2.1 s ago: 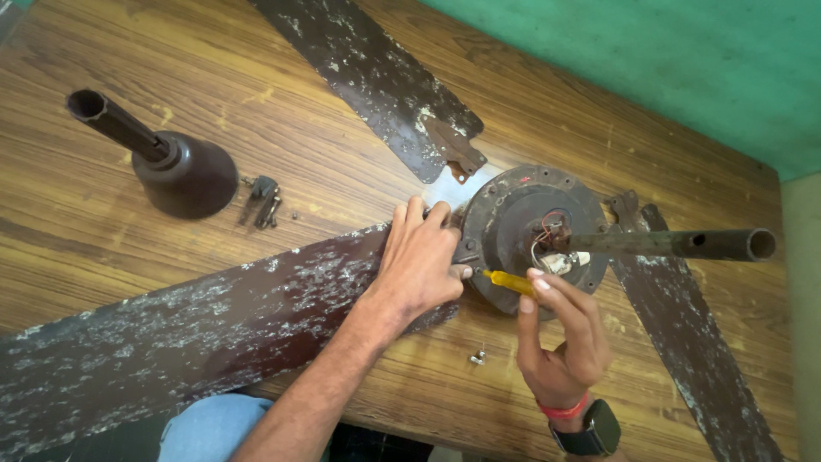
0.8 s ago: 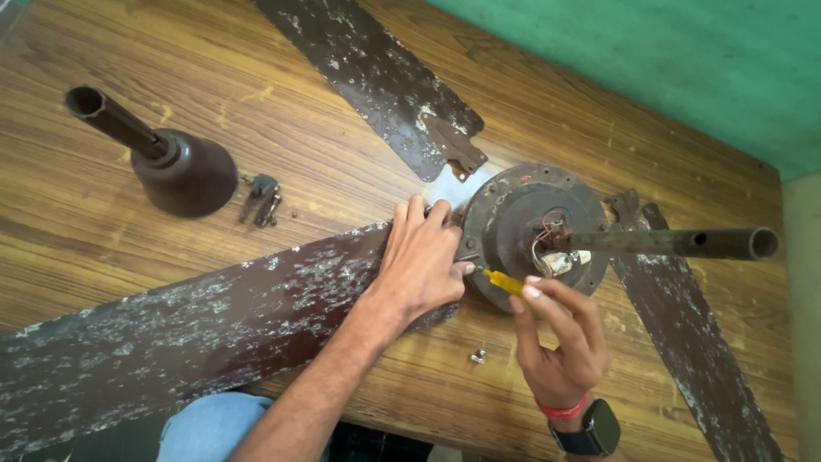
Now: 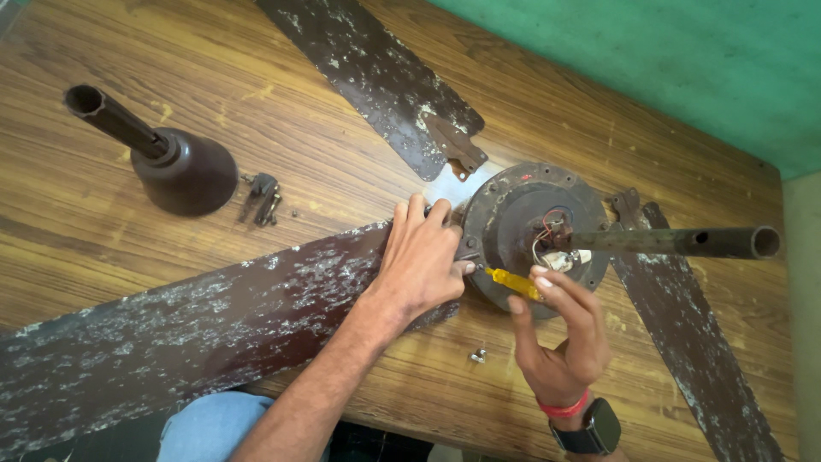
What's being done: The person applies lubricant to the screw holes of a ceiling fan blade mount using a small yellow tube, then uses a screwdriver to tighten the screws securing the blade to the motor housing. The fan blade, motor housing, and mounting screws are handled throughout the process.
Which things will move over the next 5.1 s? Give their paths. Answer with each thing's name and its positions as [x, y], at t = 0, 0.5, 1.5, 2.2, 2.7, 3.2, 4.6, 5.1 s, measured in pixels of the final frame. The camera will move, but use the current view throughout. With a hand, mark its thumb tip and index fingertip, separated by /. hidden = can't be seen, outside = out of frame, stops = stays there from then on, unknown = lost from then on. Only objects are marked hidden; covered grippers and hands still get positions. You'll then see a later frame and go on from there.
yellow screwdriver: [512, 281] [513, 279] [536, 298] [510, 289] [513, 325] [509, 349] [529, 262] [511, 242]
small metal screw: [480, 267] [480, 268] hidden [477, 272] [481, 326] [484, 350] [485, 363] [485, 363]
right hand: [518, 294]/[544, 281] [531, 292]/[541, 278] [536, 291]/[529, 262] [479, 277]/[491, 263] [493, 327]/[481, 311] [498, 365]/[491, 337] [536, 267]/[568, 251] [514, 247]/[531, 218]

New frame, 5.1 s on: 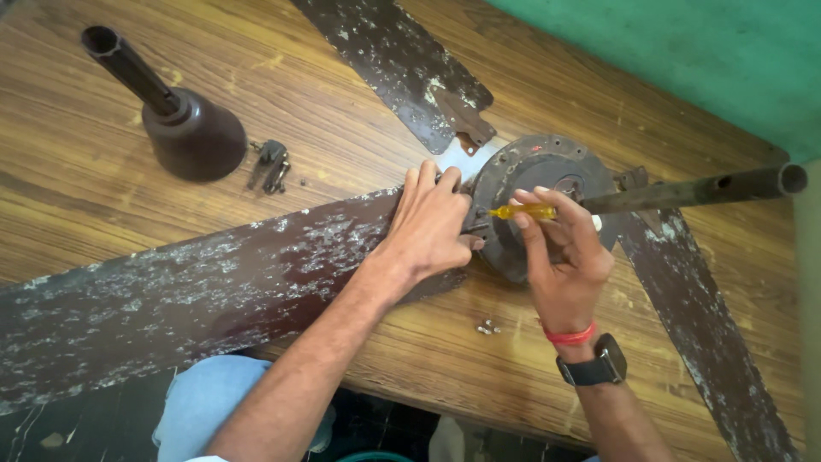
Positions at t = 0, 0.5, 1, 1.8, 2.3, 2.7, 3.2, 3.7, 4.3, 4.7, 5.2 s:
yellow screwdriver: [521, 212] [512, 216] [511, 216] [502, 219] [495, 220] [492, 219] [499, 218] stops
right hand: [523, 218]/[541, 187] [509, 223]/[523, 190] [518, 217]/[527, 190] [506, 226]/[513, 202] [506, 225]/[505, 207] [502, 227]/[503, 206] [507, 220]/[511, 193] [509, 224]/[518, 206] [509, 217]/[512, 194] [508, 219]/[506, 194] [508, 222]/[513, 197]

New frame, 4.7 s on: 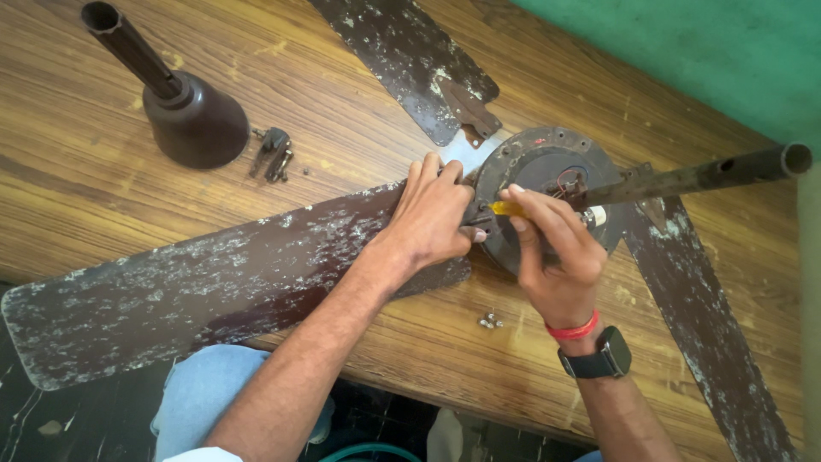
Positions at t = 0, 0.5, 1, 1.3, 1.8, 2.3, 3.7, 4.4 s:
right hand: [517, 213]/[516, 186] [516, 216]/[523, 190] [514, 216]/[521, 199] [514, 219]/[522, 207] [514, 219]/[530, 207] [524, 216]/[538, 201] [538, 215]/[551, 203] [531, 218]/[546, 211]

